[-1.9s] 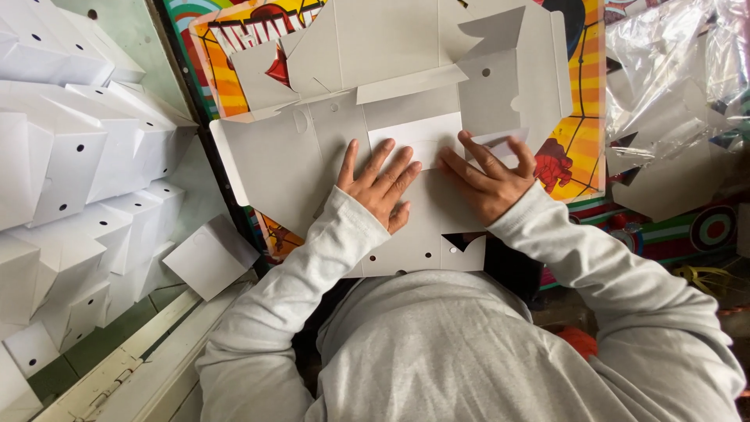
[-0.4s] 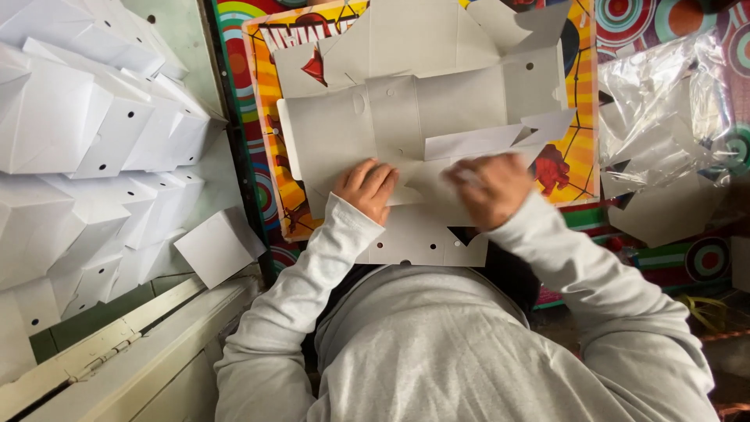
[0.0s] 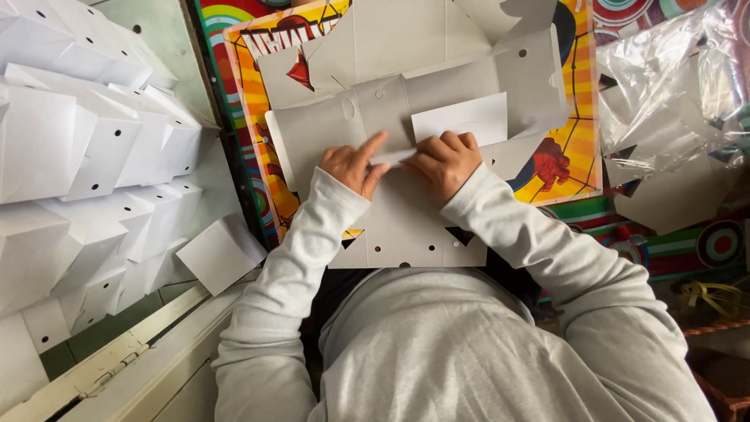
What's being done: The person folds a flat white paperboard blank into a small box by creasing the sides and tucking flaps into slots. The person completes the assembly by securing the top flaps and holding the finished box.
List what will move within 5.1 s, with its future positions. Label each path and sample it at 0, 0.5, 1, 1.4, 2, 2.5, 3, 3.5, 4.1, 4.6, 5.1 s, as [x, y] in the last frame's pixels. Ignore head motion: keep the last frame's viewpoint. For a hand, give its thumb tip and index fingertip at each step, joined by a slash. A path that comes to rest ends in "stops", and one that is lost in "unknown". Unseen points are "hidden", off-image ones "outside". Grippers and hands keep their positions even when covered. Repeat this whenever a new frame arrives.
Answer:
white paperboard box blank: [416, 115] [409, 116] [409, 106] [413, 119] [427, 114] [423, 110] [420, 111] [430, 112] [435, 103] [440, 109] [438, 114]
left hand: [385, 165]/[382, 132] [388, 160]/[391, 141] [322, 155]/[333, 131] [330, 205]/[347, 192] [352, 204]/[357, 191] [345, 183]/[344, 166] [375, 216]/[357, 175] [376, 221]/[350, 183] [363, 205]/[318, 164] [377, 193]/[326, 141] [367, 181]/[319, 141]
right hand: [407, 162]/[415, 163] [400, 178]/[400, 160] [390, 152]/[393, 108] [419, 142]/[420, 112] [385, 189]/[386, 182] [373, 166]/[385, 164] [377, 228]/[373, 172] [392, 222]/[390, 173] [392, 222]/[393, 174] [391, 215]/[393, 175] [450, 224]/[432, 191]

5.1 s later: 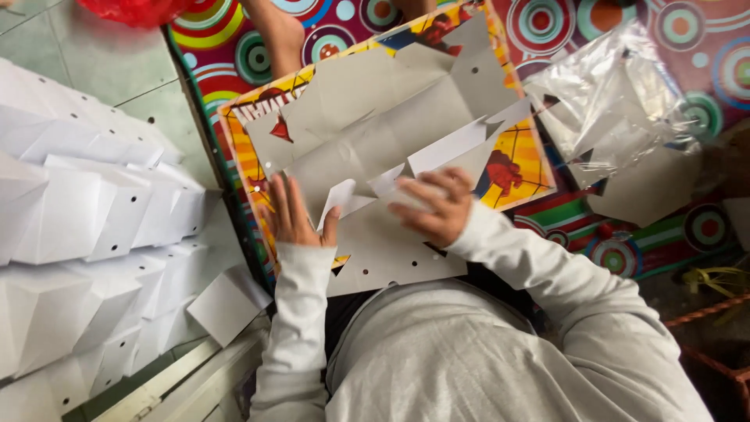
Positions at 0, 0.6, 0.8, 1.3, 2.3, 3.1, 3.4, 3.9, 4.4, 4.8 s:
white paperboard box blank: [393, 143] [388, 147] [381, 166] [366, 174] [358, 176] [353, 184] [348, 180] [348, 169] [349, 153] [386, 125]
left hand: [343, 208]/[296, 179] [420, 164]/[423, 150] [404, 188]/[407, 183] [410, 194]/[414, 191] [392, 207]/[393, 208] [342, 244]/[328, 230] [354, 220]/[356, 218] [369, 192]/[366, 201] [375, 173]/[376, 186] [364, 215]/[283, 201]
right hand: [414, 230]/[395, 205] [487, 142]/[493, 144] [451, 170]/[460, 173] [424, 193]/[439, 190] [422, 196]/[435, 195] [407, 190]/[418, 186] [401, 189]/[413, 185] [398, 192]/[409, 188] [393, 190]/[403, 182] [404, 167]/[409, 165]

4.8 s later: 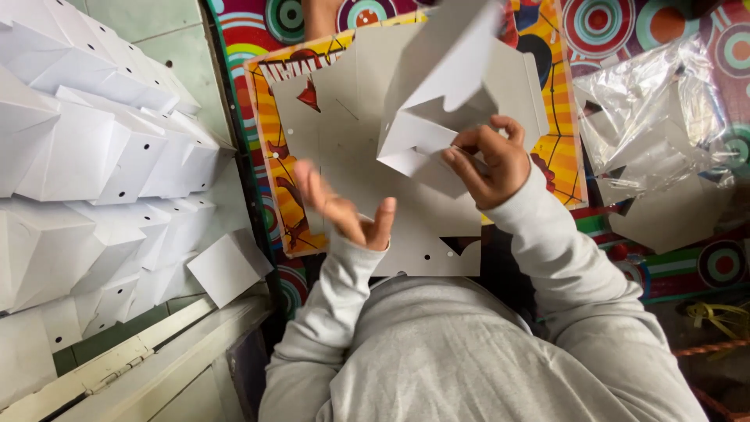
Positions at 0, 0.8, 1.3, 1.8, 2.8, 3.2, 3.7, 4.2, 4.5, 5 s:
white paperboard box blank: [434, 105] [404, 165] [398, 160] [396, 162] [414, 145] [403, 159] [404, 149] [403, 138] [397, 139] [402, 134]
left hand: [397, 199]/[317, 171] [366, 216]/[347, 148] [357, 210]/[341, 142] [351, 202]/[329, 148] [345, 205]/[302, 174] [355, 184]/[346, 194] [348, 213]/[335, 225] [383, 204]/[389, 164] [384, 196]/[383, 187] [386, 194]/[383, 203]
right hand: [444, 154]/[449, 152] [426, 189]/[424, 192] [415, 209]/[421, 208] [414, 203]/[413, 191] [395, 216]/[413, 190] [391, 237]/[392, 209] [400, 204]/[393, 191] [405, 190]/[401, 192] [401, 188]/[398, 193] [391, 201]/[396, 203]

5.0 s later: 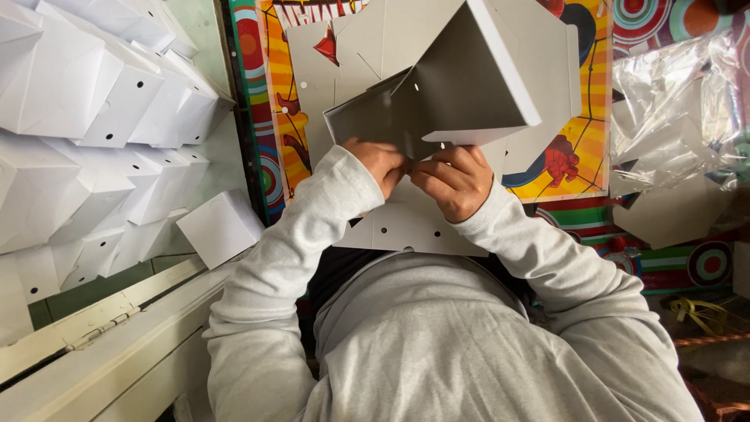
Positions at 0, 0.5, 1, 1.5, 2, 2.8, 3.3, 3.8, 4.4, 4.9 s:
white paperboard box blank: [428, 105] [433, 101] [430, 97] [415, 97] [413, 101] [417, 97] [354, 111] [365, 95] [388, 121] [407, 144]
left hand: [401, 169]/[396, 178] [410, 163]/[407, 172] [418, 163]/[407, 172] [395, 157]/[403, 140] [399, 181]/[390, 181] [385, 173]/[380, 170] [402, 158]/[392, 134] [410, 122]/[402, 122] [401, 134]/[406, 108] [405, 162]/[433, 129]
right hand: [413, 176]/[415, 180] [424, 159]/[427, 162] [417, 168]/[422, 167] [410, 165]/[419, 169] [415, 159]/[423, 170] [414, 161]/[416, 169] [425, 175]/[437, 170] [403, 165]/[420, 154] [418, 182]/[436, 164] [435, 181]/[443, 154]

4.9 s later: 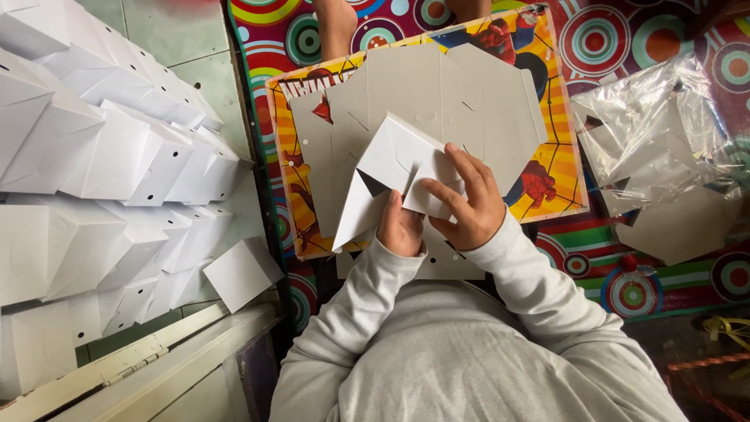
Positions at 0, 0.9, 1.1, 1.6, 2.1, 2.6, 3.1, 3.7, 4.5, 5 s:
white paperboard box blank: [393, 173] [420, 200] [421, 200] [430, 201] [438, 208] [441, 205] [445, 206] [447, 207] [452, 206] [453, 204]
left hand: [393, 189]/[416, 160] [412, 221]/[403, 158] [418, 224]/[403, 156] [420, 222]/[403, 163] [431, 228]/[412, 168] [439, 229]/[417, 170] [444, 228]/[420, 170] [442, 226]/[416, 170] [430, 223]/[428, 161] [433, 225]/[431, 161]
right hand: [422, 204]/[422, 178] [440, 217]/[440, 196] [447, 204]/[445, 199] [463, 212]/[459, 215] [467, 218]/[464, 222] [464, 212]/[459, 212] [460, 205]/[460, 207] [482, 217]/[480, 213] [471, 215]/[471, 216] [462, 219]/[468, 214]

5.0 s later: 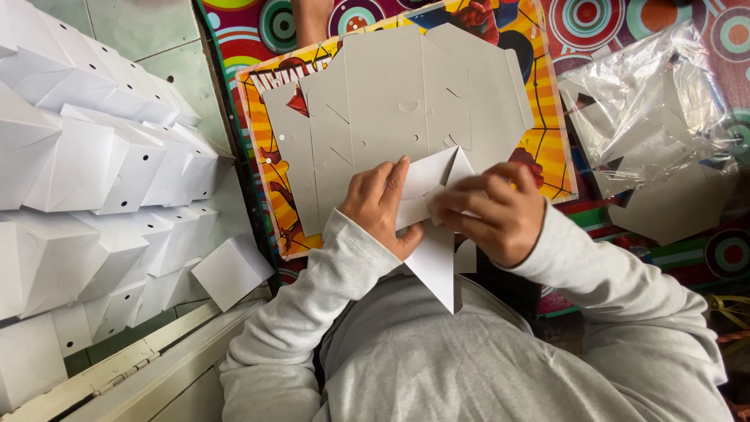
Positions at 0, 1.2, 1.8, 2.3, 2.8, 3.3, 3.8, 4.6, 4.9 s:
white paperboard box blank: [429, 205] [439, 211] [442, 215] [449, 223] [457, 222] [455, 225] [450, 230] stops
left hand: [411, 225]/[405, 161] [423, 227]/[416, 171] [439, 233]/[418, 173] [444, 242]/[430, 177] [449, 240]/[435, 177] [449, 241]/[432, 177] [451, 244]/[437, 179] [420, 181]/[419, 182] [419, 193]/[418, 193]
right hand: [438, 222]/[444, 215] [475, 201]/[469, 195] [471, 215]/[456, 218] [486, 238]/[474, 246] [502, 239]/[480, 244] [473, 242]/[476, 235] [464, 248]/[483, 230] [439, 163]/[453, 165] [428, 174]/[449, 177]

